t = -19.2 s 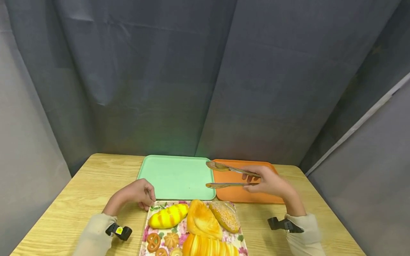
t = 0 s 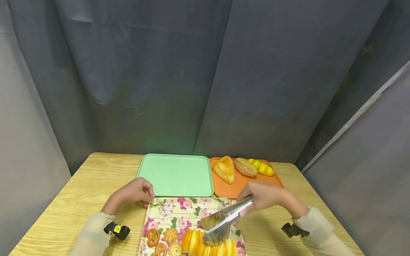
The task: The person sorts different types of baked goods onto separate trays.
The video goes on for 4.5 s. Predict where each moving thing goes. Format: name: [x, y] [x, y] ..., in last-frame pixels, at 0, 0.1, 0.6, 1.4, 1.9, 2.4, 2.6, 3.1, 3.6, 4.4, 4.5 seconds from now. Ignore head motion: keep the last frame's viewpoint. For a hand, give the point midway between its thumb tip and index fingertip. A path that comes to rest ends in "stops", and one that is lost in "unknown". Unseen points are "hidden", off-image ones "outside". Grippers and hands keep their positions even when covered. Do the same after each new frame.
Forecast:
metal tongs: [227, 217] [227, 218] [227, 221] [241, 193] [270, 170] [282, 170] [282, 171] [280, 171] [280, 170] [270, 163] [264, 162]
long ridged bread loaf: [208, 245] [208, 245] [208, 246] [219, 211] [249, 183] [265, 184] [264, 186] [263, 185] [260, 183] stops
right hand: [244, 211] [245, 213] [245, 215] [253, 187] [281, 165] [292, 164] [290, 165] [287, 167] [289, 165] [276, 161] [272, 161]

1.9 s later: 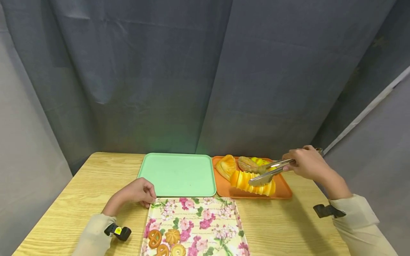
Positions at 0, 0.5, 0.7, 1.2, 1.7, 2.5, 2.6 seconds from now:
metal tongs: [274, 170] [287, 170] [286, 171] [284, 170] [284, 169] [274, 163] [268, 161]
long ridged bread loaf: [252, 183] [269, 184] [268, 186] [267, 185] [264, 182] stops
right hand: [285, 164] [297, 164] [295, 165] [292, 166] [294, 165] [280, 160] [276, 160]

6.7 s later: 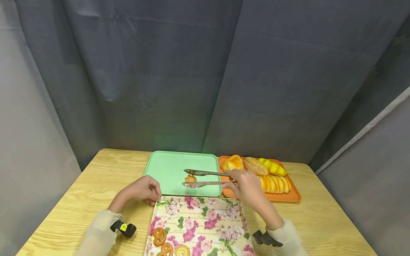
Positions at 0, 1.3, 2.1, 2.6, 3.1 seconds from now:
metal tongs: [211, 178] [228, 170] [228, 171] [228, 171] [222, 172]
flower-shaped cookie: [190, 179] [212, 168] [211, 171] stops
right hand: [228, 179] [241, 173] [241, 175] [241, 174] [235, 174]

